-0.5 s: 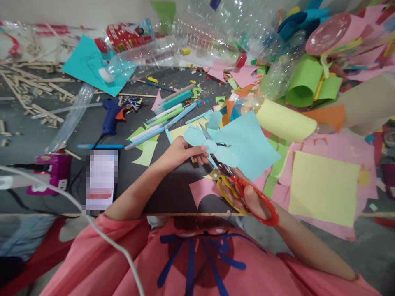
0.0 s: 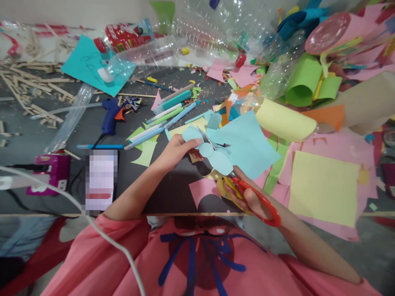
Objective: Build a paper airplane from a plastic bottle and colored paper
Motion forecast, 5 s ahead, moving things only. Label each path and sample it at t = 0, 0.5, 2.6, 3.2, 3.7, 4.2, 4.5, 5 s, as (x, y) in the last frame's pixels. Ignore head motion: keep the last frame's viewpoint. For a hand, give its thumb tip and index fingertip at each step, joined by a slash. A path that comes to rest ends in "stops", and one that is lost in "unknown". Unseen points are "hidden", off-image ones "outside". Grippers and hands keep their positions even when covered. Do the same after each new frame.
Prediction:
scissors with red and yellow handles: (230, 176) (232, 176) (227, 170) (229, 170) (241, 165) (240, 163) stops
light blue paper propeller cutout: (207, 150) (209, 156) (201, 165) (191, 163) (173, 141) (192, 131) (193, 112) (210, 128)
left hand: (206, 142)/(201, 152) (213, 149)/(201, 160) (210, 148)/(204, 159) (206, 147)/(202, 157) (169, 117)/(173, 127) (180, 122)/(172, 122) (186, 126)/(171, 126) (208, 140)/(197, 145)
right hand: (247, 191)/(221, 179) (255, 191)/(223, 185) (252, 191)/(221, 179) (252, 194)/(223, 180) (242, 177)/(239, 168) (253, 162)/(242, 159) (217, 142)/(220, 150) (212, 140)/(207, 121)

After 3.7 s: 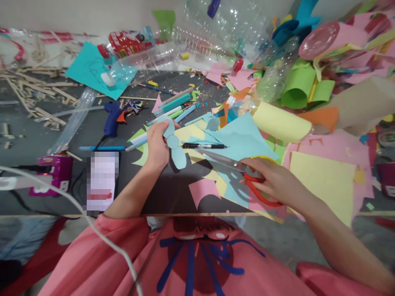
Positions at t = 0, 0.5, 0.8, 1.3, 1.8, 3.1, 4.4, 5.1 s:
light blue paper propeller cutout: (173, 142) (191, 133) (193, 114) (209, 130) (214, 132) (212, 134) stops
blue hot glue gun: (114, 113) (114, 113) (114, 113) (114, 113) (114, 113) (162, 109) (171, 123) (174, 124)
left hand: (170, 119)/(173, 129) (180, 124)/(172, 124) (185, 128)/(171, 128) (207, 141)/(196, 146) (215, 150)/(208, 160) (166, 130)/(150, 112) (170, 138)/(163, 125) (170, 138)/(163, 130)
right hand: (241, 177)/(238, 169) (251, 162)/(240, 160) (216, 143)/(219, 151) (211, 141)/(206, 123) (210, 142)/(207, 118) (209, 146)/(207, 113) (207, 147)/(205, 116) (206, 147)/(205, 114)

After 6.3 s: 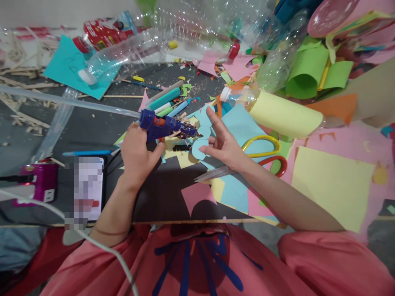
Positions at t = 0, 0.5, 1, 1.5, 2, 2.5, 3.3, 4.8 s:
blue hot glue gun: (160, 126) (159, 124) (159, 125) (160, 125) (165, 128) (165, 128) (160, 127) (94, 110)
left hand: (160, 140)/(151, 131) (157, 139)/(150, 131) (156, 139)/(150, 133) (158, 138)/(152, 135) (160, 140)/(154, 133) (160, 141)/(154, 134) (155, 139)/(149, 136) (108, 129)/(84, 113)
right hand: (197, 148)/(202, 104) (198, 148)/(202, 106) (196, 152)/(197, 110) stops

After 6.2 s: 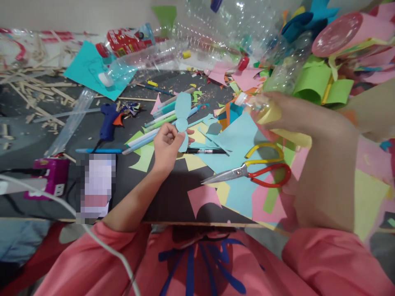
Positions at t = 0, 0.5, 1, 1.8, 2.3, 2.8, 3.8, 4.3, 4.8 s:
light blue paper propeller cutout: (181, 124) (191, 129) (195, 133) (196, 133) (197, 134) (197, 122) (197, 120) (199, 113) (198, 112)
plastic bottle wrapped in yellow paper: hidden (258, 143) (246, 144) (246, 144) (244, 140) (241, 136) (242, 135) stops
left hand: (190, 129)/(174, 138) (197, 137)/(181, 141) (200, 145)/(187, 143) (196, 135)/(190, 144) (199, 138)/(191, 144) (186, 143)/(197, 116) (183, 142)/(194, 121) (182, 143)/(195, 121) (185, 141)/(194, 120)

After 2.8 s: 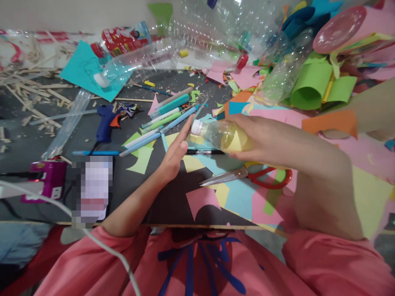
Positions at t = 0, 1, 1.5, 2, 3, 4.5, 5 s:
light blue paper propeller cutout: (193, 123) (194, 121) (195, 114) (195, 112) (178, 118) hidden (169, 130)
plastic bottle wrapped in yellow paper: (239, 136) (240, 135) (244, 136) (243, 136) (227, 139) (226, 138) (211, 78)
left hand: (182, 144)/(194, 117) (179, 144)/(191, 122) (178, 145)/(192, 122) (181, 143)/(190, 121) (178, 133)/(180, 119) unknown
right hand: (234, 151)/(222, 129) (235, 148)/(225, 128) (232, 147)/(224, 121) (228, 145)/(223, 118) (210, 148)/(204, 123) (211, 147)/(204, 121) (228, 105)/(231, 85)

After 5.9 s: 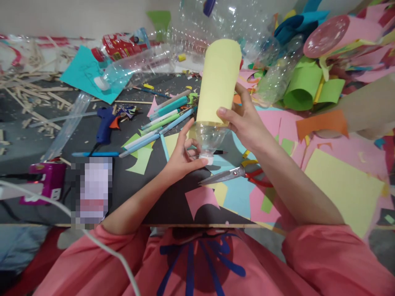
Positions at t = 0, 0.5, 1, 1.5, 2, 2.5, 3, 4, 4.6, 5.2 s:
light blue paper propeller cutout: (193, 156) (203, 181) (181, 167) (192, 176) (195, 176) (197, 179) (206, 184) hidden hidden hidden
plastic bottle wrapped in yellow paper: (217, 90) (185, 109) (148, 97) (173, 106) (181, 110) (195, 119) (200, 123) (197, 122) (197, 123) (206, 120)
black pen: (209, 152) (209, 152) (203, 152) (248, 115) (240, 127) stops
light blue rounded paper cutout: hidden hidden (208, 130) (208, 130) (209, 130) (229, 125) (216, 139) (222, 121) hidden hidden
left hand: (206, 160)/(193, 119) (181, 136)/(179, 116) (146, 122)/(153, 111) (173, 130)/(168, 115) (179, 132)/(172, 114) (195, 138)/(181, 118) (200, 144)/(190, 121) (197, 144)/(190, 118) stops
right hand: (201, 126)/(203, 88) (202, 125)/(199, 101) (212, 153)/(211, 152) (257, 128)/(261, 129) (210, 134)/(210, 134) (223, 116)/(210, 119) (213, 132)/(205, 135) (223, 119)/(213, 116) (207, 179)/(216, 180) (205, 170)/(211, 179)

